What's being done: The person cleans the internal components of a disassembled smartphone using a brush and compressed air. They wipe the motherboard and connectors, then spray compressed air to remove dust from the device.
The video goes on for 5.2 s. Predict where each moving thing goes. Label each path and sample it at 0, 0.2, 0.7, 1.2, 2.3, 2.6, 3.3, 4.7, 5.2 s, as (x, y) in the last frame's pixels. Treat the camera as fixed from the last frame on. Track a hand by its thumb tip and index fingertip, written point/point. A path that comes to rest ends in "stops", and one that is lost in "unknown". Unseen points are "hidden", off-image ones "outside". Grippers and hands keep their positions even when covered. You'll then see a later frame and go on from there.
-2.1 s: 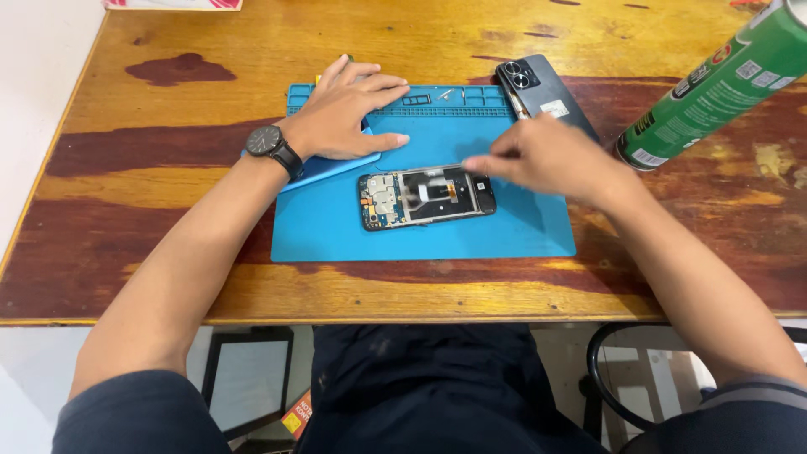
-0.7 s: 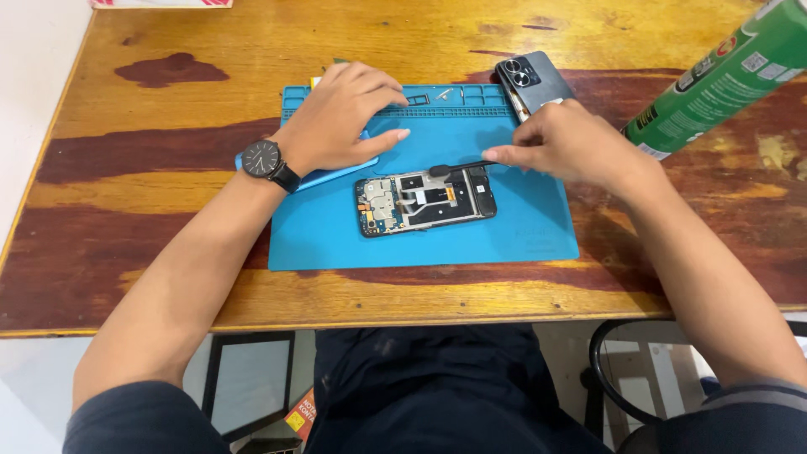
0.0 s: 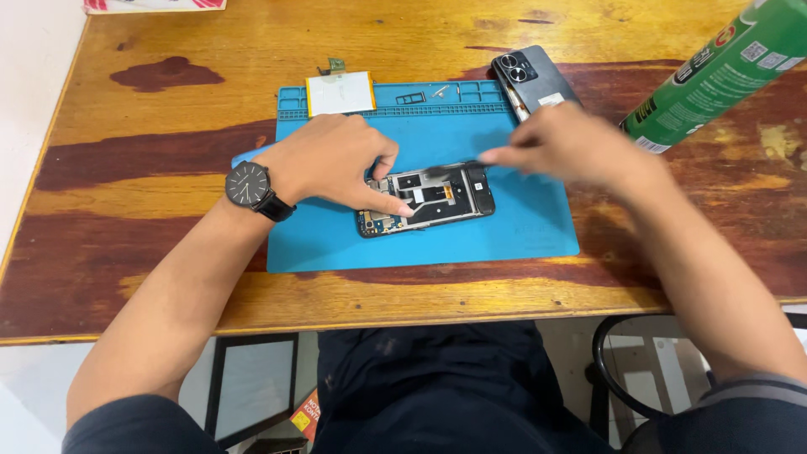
disassembled smartphone with exposed internals: (424, 199) (422, 199) (423, 199) (425, 202) (425, 201) (424, 196) (412, 188) (388, 191) (386, 190)
small black cleaning brush: (475, 164) (472, 165) (492, 183) (503, 194) (500, 178) (501, 171) (498, 164) (499, 182) (493, 193)
left hand: (403, 217)/(358, 180) (401, 220)/(357, 182) (399, 219)/(363, 178) (403, 223)/(368, 179) (422, 242)/(410, 170) (414, 233)/(406, 164) (413, 188)/(416, 159) (394, 188)/(419, 137) (391, 188)/(416, 135)
right hand: (485, 166)/(517, 169) (488, 167)/(524, 168) (503, 174)/(538, 172) (514, 177)/(545, 169) (513, 175)/(551, 168) (528, 171)/(557, 162) (508, 173)/(541, 154) (501, 193)/(522, 180) (503, 202)/(531, 194)

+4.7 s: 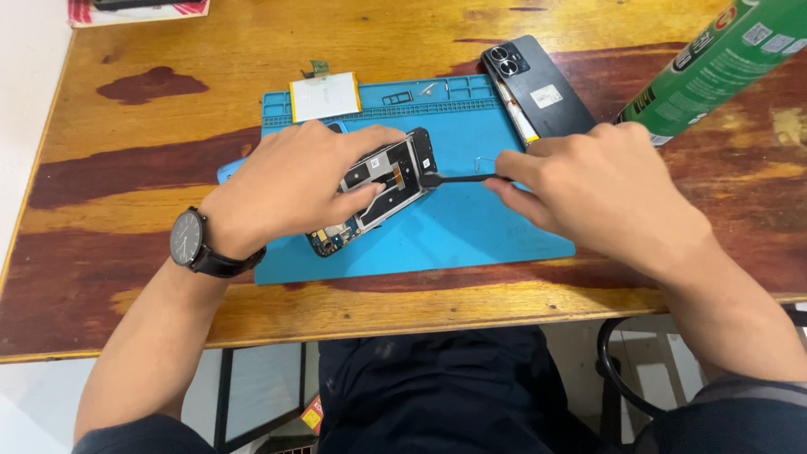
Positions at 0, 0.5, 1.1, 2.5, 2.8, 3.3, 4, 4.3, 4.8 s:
disassembled smartphone with exposed internals: (372, 192) (370, 191) (366, 191) (360, 191) (361, 190) (364, 172) stops
small black cleaning brush: (484, 178) (479, 190) (475, 190) (462, 152) (475, 165) (453, 135) (447, 149) (448, 141) (444, 137)
left hand: (375, 189)/(399, 134) (372, 190)/(396, 133) (371, 190)/(405, 137) (362, 190)/(397, 136) (364, 188)/(397, 133) (360, 175)/(379, 128) (361, 181)/(384, 126) stops
right hand: (487, 190)/(510, 175) (490, 199)/(520, 190) (489, 194)/(501, 179) (473, 167)/(492, 151) (468, 181)/(483, 174) (463, 155)/(481, 149) (460, 168)/(471, 161) (453, 164)/(469, 159) (454, 164)/(468, 158)

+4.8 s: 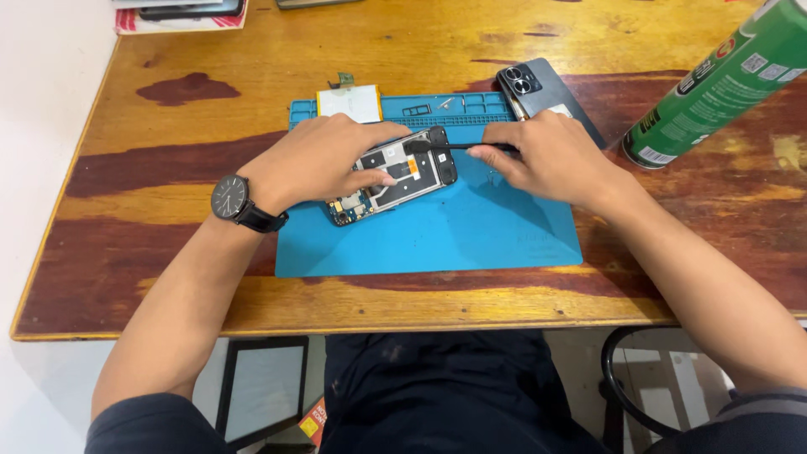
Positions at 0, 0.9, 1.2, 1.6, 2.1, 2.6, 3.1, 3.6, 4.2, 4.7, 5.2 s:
small black cleaning brush: (465, 146) (477, 176) (474, 161) (460, 181) (457, 175) (451, 164) (444, 171) (431, 194) (424, 200) (441, 182) (430, 194)
right hand: (473, 171)/(486, 167) (488, 179)/(499, 169) (483, 181)/(495, 172) (461, 186)/(472, 182) (463, 182)/(476, 179) (455, 188)/(469, 180) (442, 186)/(457, 180) (444, 194)/(464, 187) stops

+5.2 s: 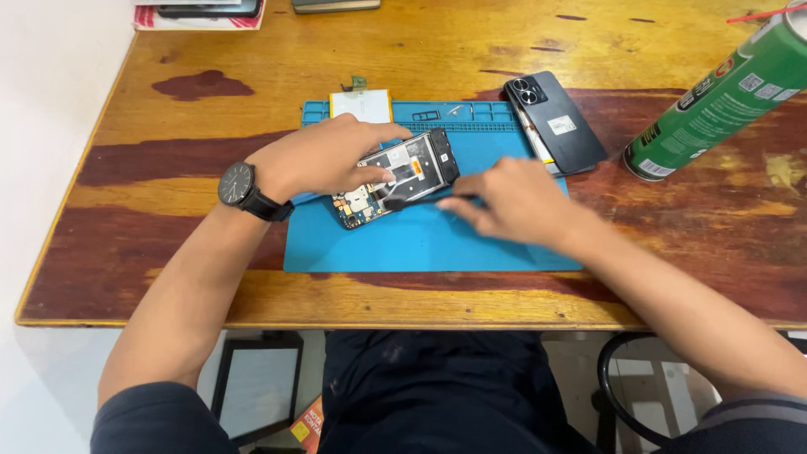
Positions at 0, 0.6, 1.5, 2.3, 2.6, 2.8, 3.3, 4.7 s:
disassembled smartphone with exposed internals: (395, 178) (390, 179) (396, 181) (398, 179) (398, 180) (397, 180) (398, 179) (418, 176)
small black cleaning brush: (436, 198) (447, 171) (463, 181) (469, 174) (436, 199) (474, 178) (470, 172) (441, 178)
left hand: (387, 181)/(414, 136) (382, 180)/(405, 139) (386, 183)/(414, 138) (388, 181)/(408, 134) (393, 181)/(414, 135) (391, 183)/(411, 136) (390, 183)/(409, 136) (422, 188)/(445, 138)
right hand: (449, 203)/(465, 192) (451, 186)/(469, 182) (466, 190)/(482, 183) (475, 185)/(492, 182) (450, 209)/(462, 200) (486, 186)/(502, 181) (476, 180)/(496, 174) (445, 182)/(478, 182)

